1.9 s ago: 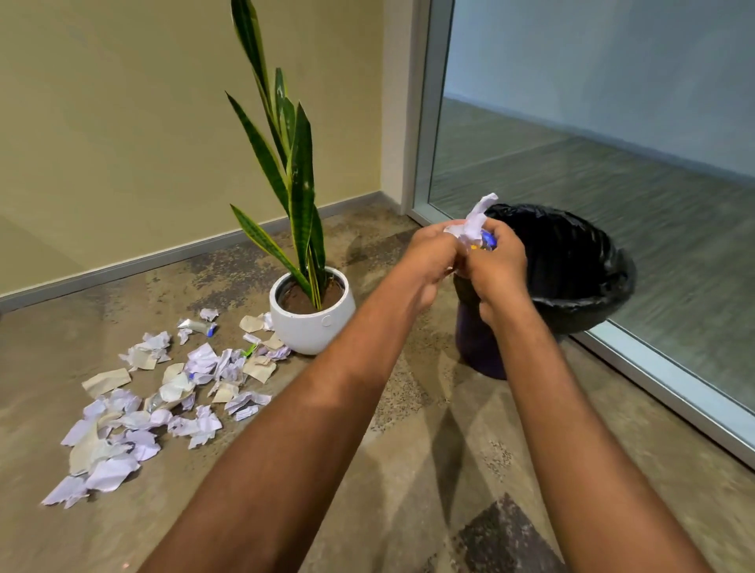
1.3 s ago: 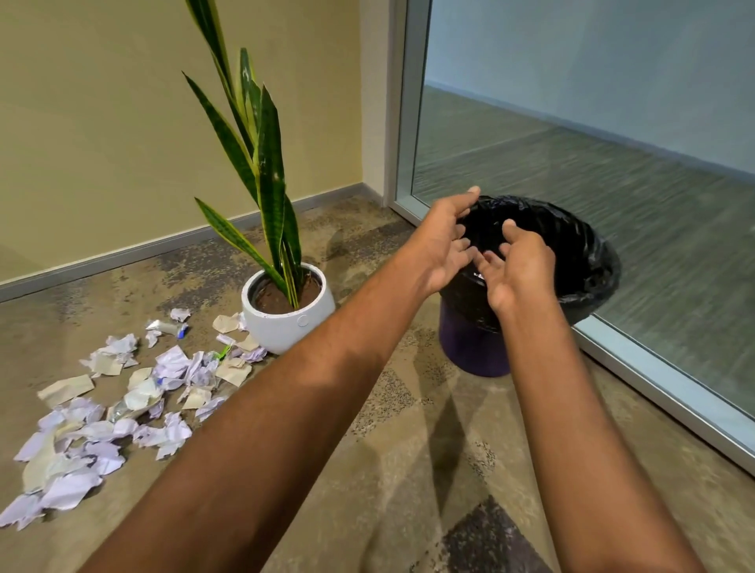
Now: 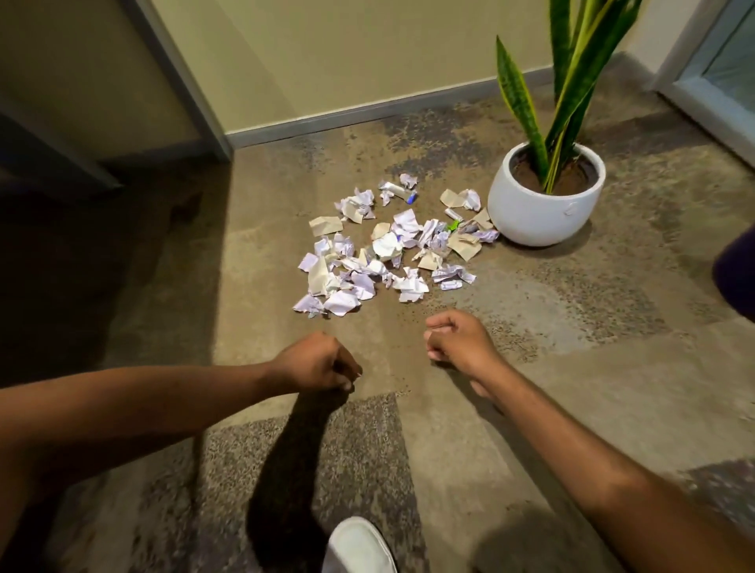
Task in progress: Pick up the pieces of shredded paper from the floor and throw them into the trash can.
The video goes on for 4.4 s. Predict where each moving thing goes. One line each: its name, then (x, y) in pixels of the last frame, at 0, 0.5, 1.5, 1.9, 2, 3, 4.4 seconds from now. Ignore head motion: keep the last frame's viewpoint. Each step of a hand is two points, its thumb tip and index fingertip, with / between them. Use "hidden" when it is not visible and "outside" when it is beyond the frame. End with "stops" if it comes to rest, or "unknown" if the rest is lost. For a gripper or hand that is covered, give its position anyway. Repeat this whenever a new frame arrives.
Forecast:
bunch of crumpled paper scraps: (412, 285) (412, 285) (415, 263) (425, 264) (431, 261) outside outside
left hand: (344, 388)/(352, 376) (361, 368)/(359, 370) (402, 277)/(406, 277) (416, 281)/(417, 278) (422, 275)/(423, 272) outside outside
right hand: (433, 340)/(430, 328) (446, 338)/(444, 326) (414, 293)/(418, 253) (428, 283)/(417, 266) (439, 281)/(428, 260) outside outside

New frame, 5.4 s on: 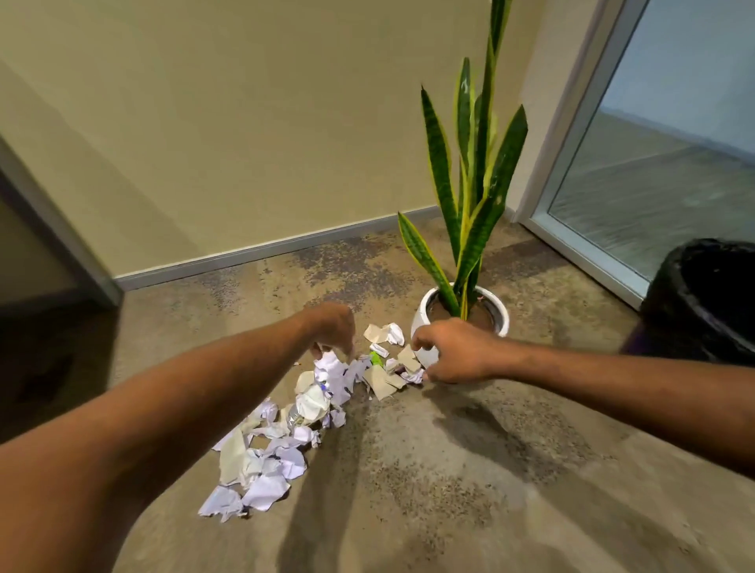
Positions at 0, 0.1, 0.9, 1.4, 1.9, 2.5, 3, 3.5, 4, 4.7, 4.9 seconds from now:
bunch of white and tan paper scraps: (363, 375) (363, 375) (366, 373) (398, 387) (557, 346) outside outside hidden hidden hidden hidden
small crumpled white paper scrap: hidden hidden hidden hidden (539, 442) (539, 442) (539, 442) (539, 442) (594, 391) (717, 280) (747, 319)
left hand: (348, 354)/(346, 338) (343, 368)/(339, 341) (356, 389)/(354, 369) (382, 402)/(395, 380) (534, 368)/(547, 340) outside (709, 290)/(719, 275) (509, 390)/(519, 386) (491, 410)/(496, 404) (499, 385)/(504, 379) (501, 369)/(506, 363)
right hand: (423, 378)/(415, 351) (404, 394)/(401, 361) (374, 398)/(381, 366) (405, 414)/(394, 381) (565, 384)/(546, 340) outside outside (556, 433)/(547, 411) (564, 456)/(536, 447) (712, 293)/(700, 277) (753, 296)/(740, 269)

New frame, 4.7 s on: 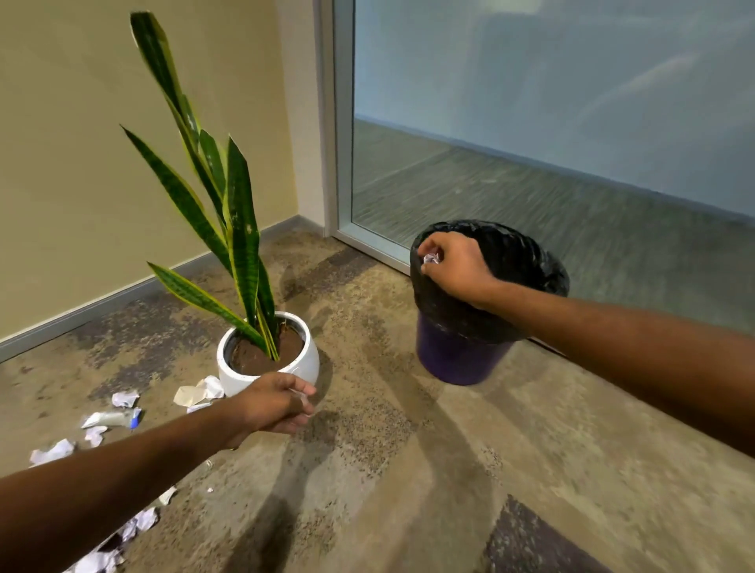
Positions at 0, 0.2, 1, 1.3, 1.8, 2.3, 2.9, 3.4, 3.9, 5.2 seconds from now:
small crumpled white paper scrap: (432, 256) (457, 280) hidden hidden hidden hidden hidden hidden hidden hidden
bunch of paper scraps with colored wrappers: (94, 520) (94, 520) (94, 520) (94, 520) (109, 521) (104, 515) (211, 437) (387, 290) (467, 263) hidden
left hand: (303, 404)/(309, 396) (295, 389)/(302, 380) (99, 490)/(122, 439) (60, 556)/(98, 459) (84, 532)/(107, 498) (82, 520)/(108, 507) (215, 437)/(226, 429) (394, 306)/(395, 285) (457, 251)/(466, 233) (66, 542)/(82, 526)
right hand: (431, 268)/(421, 257) (455, 263)/(442, 245) (203, 450)/(189, 413) (207, 515)/(182, 446) (168, 520)/(155, 487) (134, 539)/(134, 498) (235, 458)/(231, 423) (389, 320)/(391, 286) (484, 275)/(484, 256) (203, 490)/(198, 458)

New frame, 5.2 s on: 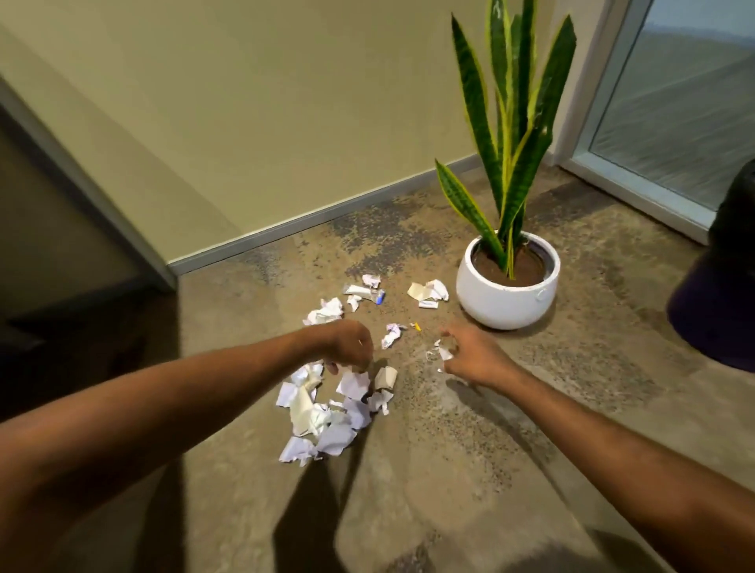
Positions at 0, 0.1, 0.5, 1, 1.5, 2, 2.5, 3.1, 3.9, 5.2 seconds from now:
long torn white paper scrap: (444, 352) (444, 352) (444, 352) (444, 352) (444, 352) (444, 352) (444, 352) (444, 352) (444, 352) (427, 363)
large bunch of white paper scraps: (324, 428) (324, 428) (323, 431) (343, 426) (376, 410) (499, 342) (732, 254) outside hidden hidden
bunch of white and tan paper scraps: hidden hidden hidden hidden (368, 389) (368, 389) (368, 389) (368, 389) (368, 389) (346, 386)
left hand: (362, 365)/(366, 359) (339, 386)/(343, 373) (283, 458)/(297, 416) (322, 443)/(326, 407) (359, 427)/(371, 399) (479, 354)/(491, 333) (716, 255)/(736, 233) outside (570, 273)/(573, 276) (311, 413)/(310, 376)
right hand: (448, 368)/(441, 342) (454, 379)/(443, 348) (432, 413)/(414, 395) (346, 474)/(354, 417) (380, 444)/(373, 396) (491, 376)/(494, 330) (697, 287)/(735, 235) outside (597, 299)/(593, 286) (412, 406)/(399, 381)

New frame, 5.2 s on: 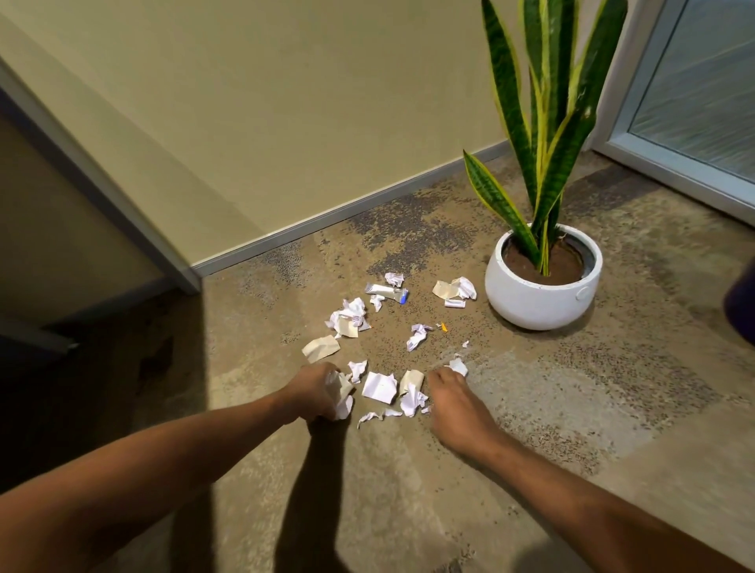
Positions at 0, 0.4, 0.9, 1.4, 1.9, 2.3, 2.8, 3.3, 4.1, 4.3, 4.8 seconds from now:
long torn white paper scrap: (457, 366) (437, 357) (432, 355) stops
bunch of white and tan paper scraps: (372, 390) (383, 390) (391, 388) (395, 385) (431, 370) (508, 335) (747, 232) outside hidden hidden hidden
left hand: (337, 418)/(335, 379) (363, 422)/(359, 357) (368, 412)/(366, 366) (394, 403)/(389, 389) (426, 398)/(434, 375) (514, 361)/(517, 333) (748, 268)/outside outside outside outside outside
right hand: (442, 412)/(427, 385) (424, 415)/(443, 353) (401, 429)/(414, 369) (391, 416)/(393, 381) (428, 403)/(435, 366) (510, 367)/(519, 330) (739, 282)/outside outside outside outside outside

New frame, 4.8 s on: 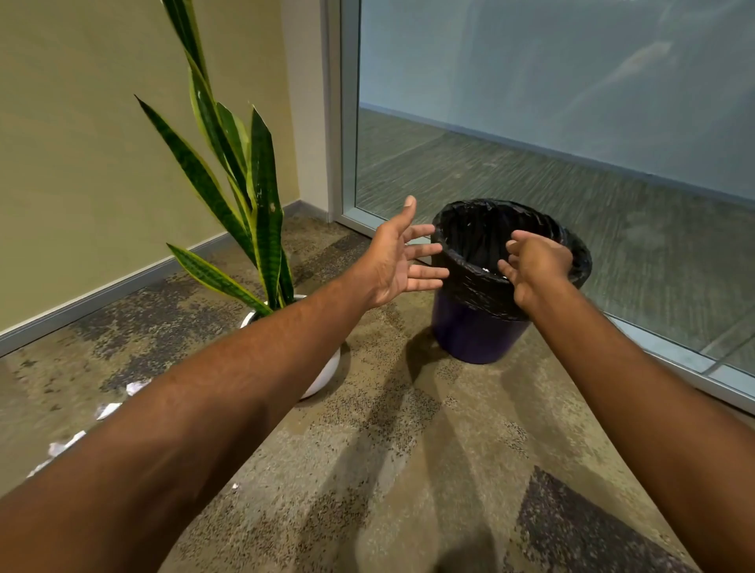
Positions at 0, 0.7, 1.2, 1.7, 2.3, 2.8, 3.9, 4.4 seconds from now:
small bunch of white paper scraps: (172, 453) (172, 453) (169, 456) (169, 493) (159, 547) outside (303, 447) (304, 448)
left hand: (419, 203)/(438, 236) (249, 414)/(252, 415) (146, 521)/(156, 466) (143, 522)/(151, 502) outside/(129, 551) (145, 501)/(153, 486) (223, 445)/(220, 445) (222, 444)/(222, 449)
right hand: (513, 253)/(510, 237) (303, 394)/(302, 390) (193, 509)/(197, 427) (187, 480)/(160, 481) (190, 548)/(160, 548) outside (297, 450)/(290, 440) (297, 451)/(291, 441)

